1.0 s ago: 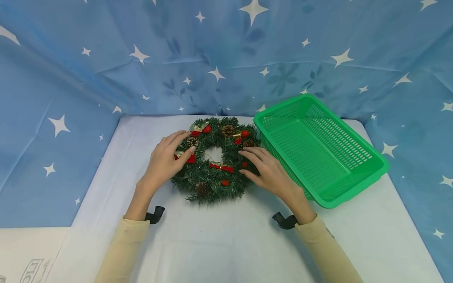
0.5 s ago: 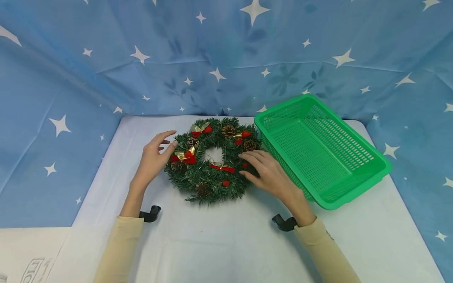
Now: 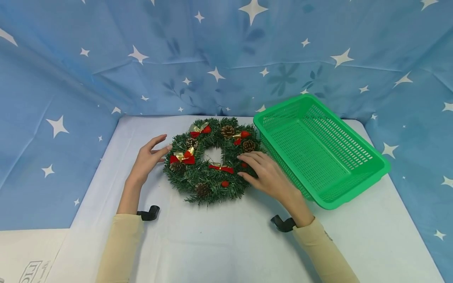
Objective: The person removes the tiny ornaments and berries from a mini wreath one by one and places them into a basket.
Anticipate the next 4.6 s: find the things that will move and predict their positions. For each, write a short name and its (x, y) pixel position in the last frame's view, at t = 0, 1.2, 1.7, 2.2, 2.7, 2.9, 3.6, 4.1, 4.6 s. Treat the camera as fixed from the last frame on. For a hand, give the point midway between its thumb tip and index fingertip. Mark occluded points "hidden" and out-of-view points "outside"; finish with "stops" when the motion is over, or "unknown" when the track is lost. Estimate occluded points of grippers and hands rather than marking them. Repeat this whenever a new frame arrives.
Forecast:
right hand: (242, 167) (245, 159) (248, 154) (248, 149) (248, 148) (249, 148) (250, 149) (251, 147) (254, 144)

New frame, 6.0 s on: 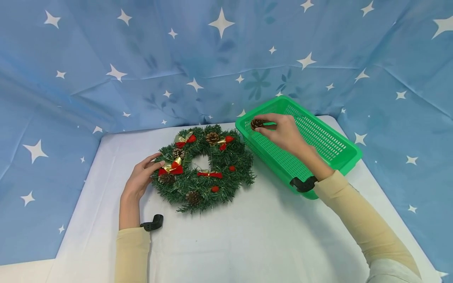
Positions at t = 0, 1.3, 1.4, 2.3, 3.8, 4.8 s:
small brown pine cone: (257, 123) (259, 123) (260, 123) (261, 129) (256, 136) (256, 137)
right hand: (259, 125) (261, 123) (261, 123) (262, 129) (262, 134) (262, 127)

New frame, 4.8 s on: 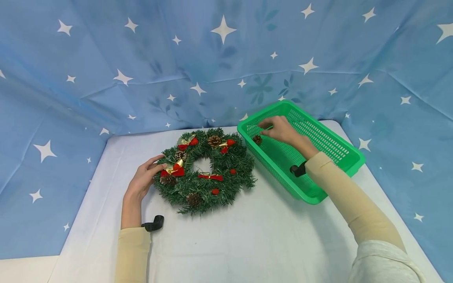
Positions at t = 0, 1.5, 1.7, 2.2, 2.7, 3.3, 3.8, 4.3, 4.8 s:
right hand: (263, 130) (252, 123) (250, 124) (245, 124) (241, 126) (236, 126) (231, 128) (227, 131) (223, 134)

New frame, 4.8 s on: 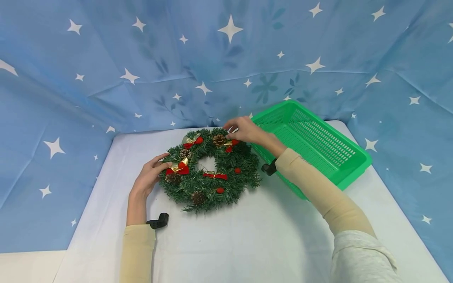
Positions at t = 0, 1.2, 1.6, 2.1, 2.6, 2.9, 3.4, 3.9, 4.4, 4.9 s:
small brown pine cone: (219, 141) (218, 139) (218, 139) (219, 138) (222, 133) (225, 130) (231, 128) (237, 123) (246, 122) (253, 123)
right hand: (228, 133) (221, 139) (220, 139) (221, 137) (224, 133) (228, 130) (234, 127) (241, 122) (249, 120) (257, 121)

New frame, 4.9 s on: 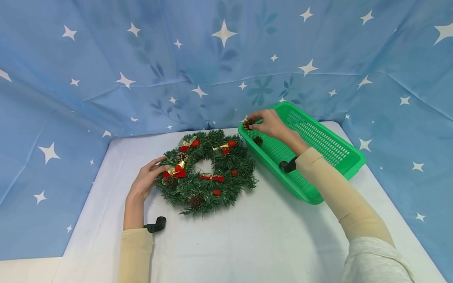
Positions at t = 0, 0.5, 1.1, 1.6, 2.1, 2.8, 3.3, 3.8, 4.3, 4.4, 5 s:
small brown pine cone: (248, 125) (254, 126) (261, 128) (263, 130) (264, 132) (264, 135) stops
right hand: (252, 123) (259, 124) (265, 127) (267, 129) (269, 130) (267, 133) (268, 134) (267, 134) (269, 133) stops

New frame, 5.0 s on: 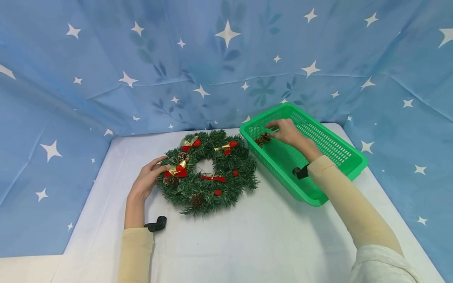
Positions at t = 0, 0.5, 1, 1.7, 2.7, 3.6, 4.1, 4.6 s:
right hand: (271, 131) (271, 130) (268, 131) (259, 139) (244, 154) (228, 173) (217, 183) (210, 191)

